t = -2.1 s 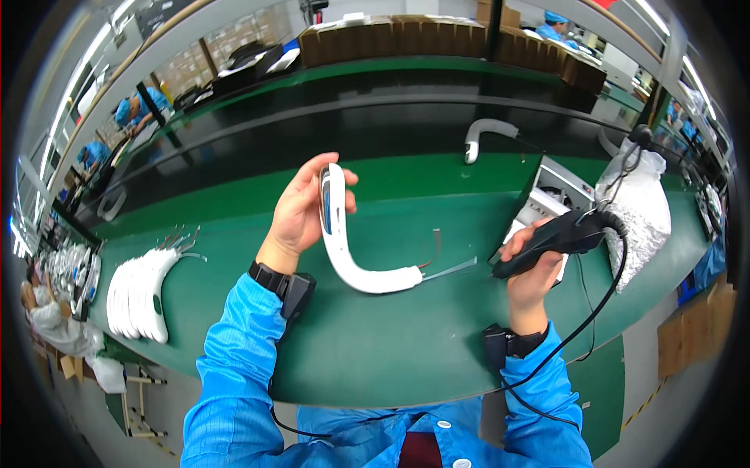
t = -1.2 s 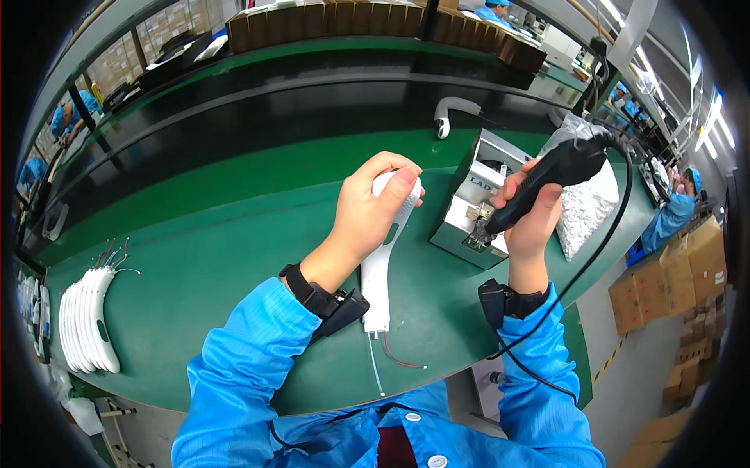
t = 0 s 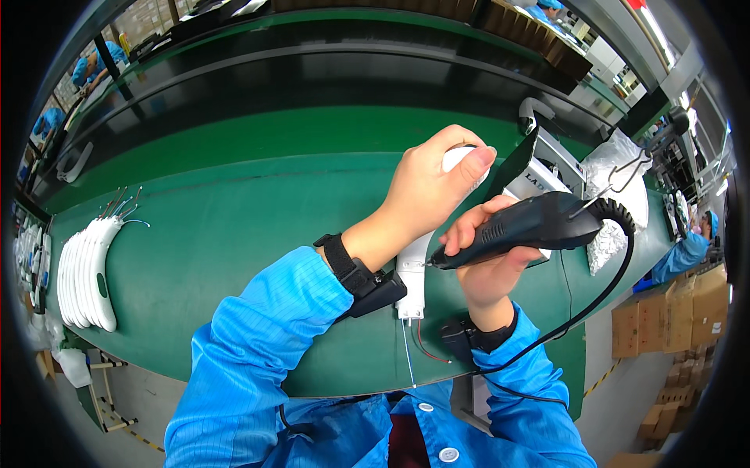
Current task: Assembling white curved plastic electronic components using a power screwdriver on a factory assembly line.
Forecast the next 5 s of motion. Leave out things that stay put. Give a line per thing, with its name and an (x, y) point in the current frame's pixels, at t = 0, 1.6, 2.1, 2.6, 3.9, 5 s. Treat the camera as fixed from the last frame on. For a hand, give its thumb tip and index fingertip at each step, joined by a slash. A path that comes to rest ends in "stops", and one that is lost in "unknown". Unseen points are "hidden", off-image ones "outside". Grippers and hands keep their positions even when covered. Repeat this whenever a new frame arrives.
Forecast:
black power screwdriver: (523, 228) (532, 215) (500, 214) (534, 232) (487, 182) (495, 186)
white curved plastic component: (415, 248) (413, 241) (422, 244) (537, 270) (600, 102) (600, 102)
left hand: (489, 154)/(482, 157) (480, 148)/(483, 152) (479, 145)/(482, 149) (426, 165)/(413, 139) (338, 151)/(337, 155) (339, 154)/(339, 158)
right hand: (545, 264)/(483, 202) (557, 243)/(502, 186) (491, 249)/(447, 199) (532, 265)/(493, 198) (476, 224)/(462, 180) (487, 223)/(457, 186)

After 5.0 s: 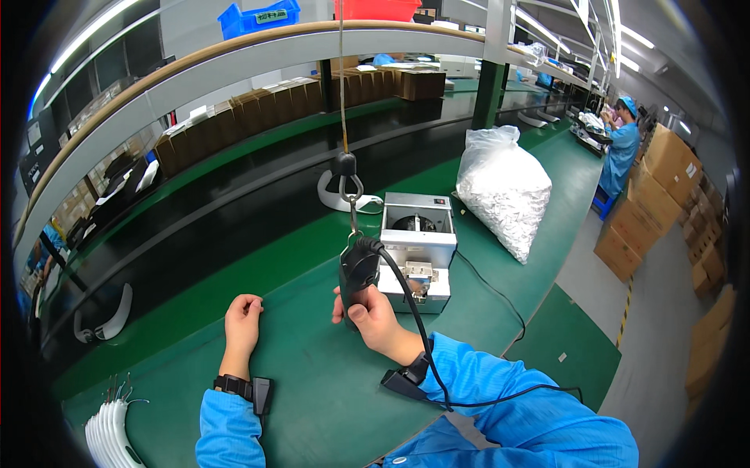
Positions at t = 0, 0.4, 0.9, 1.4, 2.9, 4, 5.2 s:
black power screwdriver: (357, 276) (360, 276) (367, 272) (378, 276) (431, 250) (435, 218) (426, 268)
white curved plastic component: (118, 318) (118, 318) (118, 318) (135, 298) outside (276, 388) hidden
left hand: (256, 300)/(259, 302) (257, 302)/(260, 303) (234, 298)/(230, 291) (152, 312)/(128, 299) (258, 335)/(249, 316) (293, 262)/(300, 275) unknown
right hand: (356, 312)/(336, 289) (358, 315)/(336, 291) (356, 311)/(342, 292) (373, 308)/(355, 286) (435, 256)/(417, 233) (451, 209)/(418, 208) (444, 273)/(413, 241)

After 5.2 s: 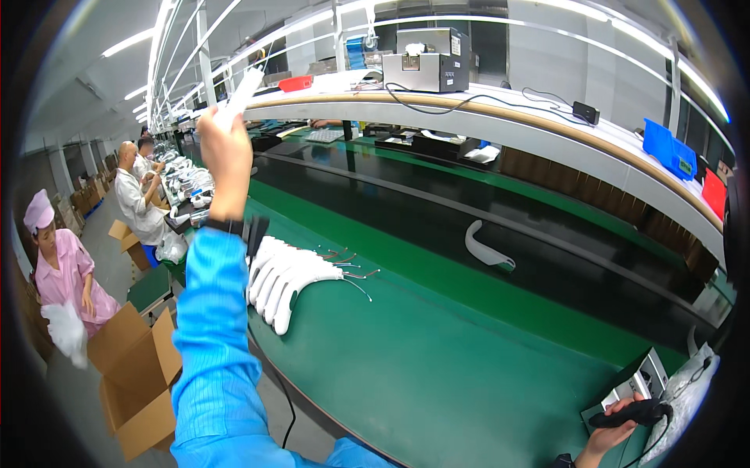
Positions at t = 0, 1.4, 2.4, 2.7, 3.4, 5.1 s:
black power screwdriver: (630, 414) (624, 419) (631, 411) (632, 409) (632, 410) (597, 411)
white curved plastic component: (482, 250) (567, 278) (497, 416) (519, 409) (503, 423) (542, 410)
left hand: (243, 116)/(219, 111) (551, 300)/(558, 284) outside (482, 460)/(511, 440) (490, 341)/(514, 342) (587, 377)/(592, 374)
right hand: (635, 425)/(639, 393) (622, 432)/(621, 399) (631, 423)/(631, 391) (631, 422)/(631, 388) (636, 421)/(633, 391) (604, 431)/(586, 391)

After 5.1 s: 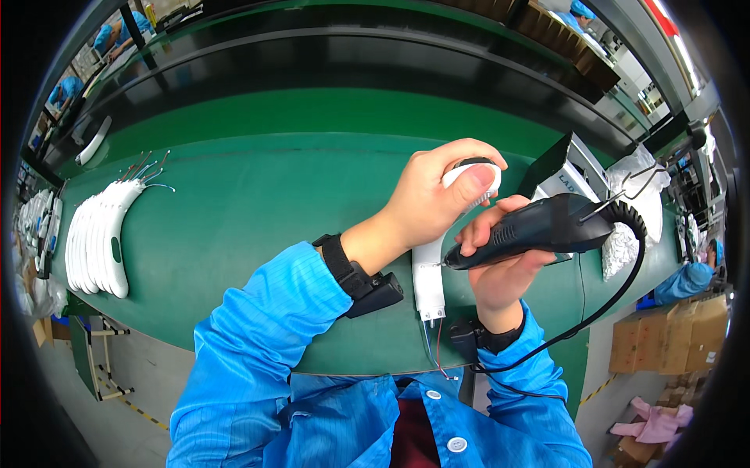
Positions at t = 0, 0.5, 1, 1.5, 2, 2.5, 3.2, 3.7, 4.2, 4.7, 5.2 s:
black power screwdriver: (533, 229) (520, 233) (624, 227) (621, 199) (535, 236) (504, 237) (578, 223) (557, 217) (554, 224) (554, 201) (619, 236)
white curved plastic component: (429, 252) (428, 251) (419, 241) (419, 239) (429, 245) (445, 251) (361, 114) (419, 75) stops
white curved plastic component: (95, 143) (95, 143) (95, 143) (95, 143) (95, 143) (95, 143) (95, 143) (95, 143) (154, 87) (307, 196) (390, 282)
left hand: (492, 172)/(498, 167) (494, 170)/(499, 164) (485, 166)/(490, 163) (484, 156)/(488, 156) (489, 162)/(494, 158) (497, 165)/(498, 160) (329, 60)/(306, 59) (177, 89)/(172, 94) (149, 110)/(138, 111) (287, 75)/(299, 78) (415, 159)/(419, 157)
right hand: (563, 266)/(499, 196) (538, 269)/(480, 209) (654, 252)/(626, 196) (645, 219)/(610, 178) (570, 279)/(495, 200) (534, 268)/(480, 213) (602, 249)/(572, 188) (581, 242)/(550, 190) (571, 236)/(540, 186) (549, 214)/(549, 171) (637, 252)/(611, 204)

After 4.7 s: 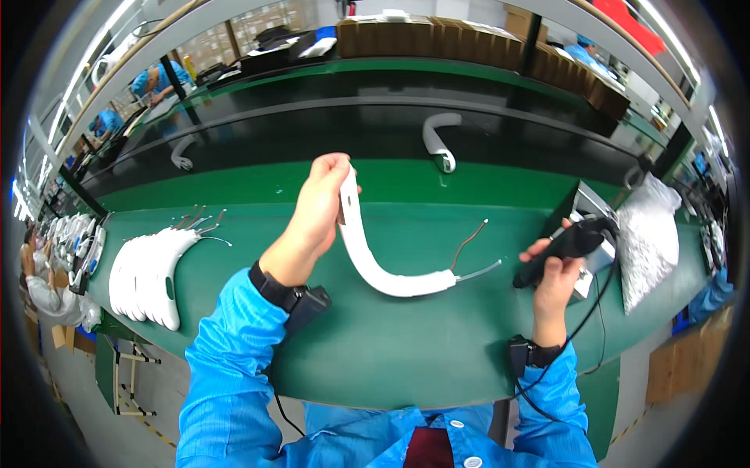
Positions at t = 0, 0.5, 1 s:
black power screwdriver: (562, 250) (624, 271) (643, 250)
white curved plastic component: (366, 263) (461, 336) (518, 315)
left hand: (339, 159)/(348, 160) (445, 228)/(449, 226) (537, 260)/(542, 248)
right hand: (557, 263)/(559, 224) (640, 282)/(617, 243) (661, 262)/(634, 225)

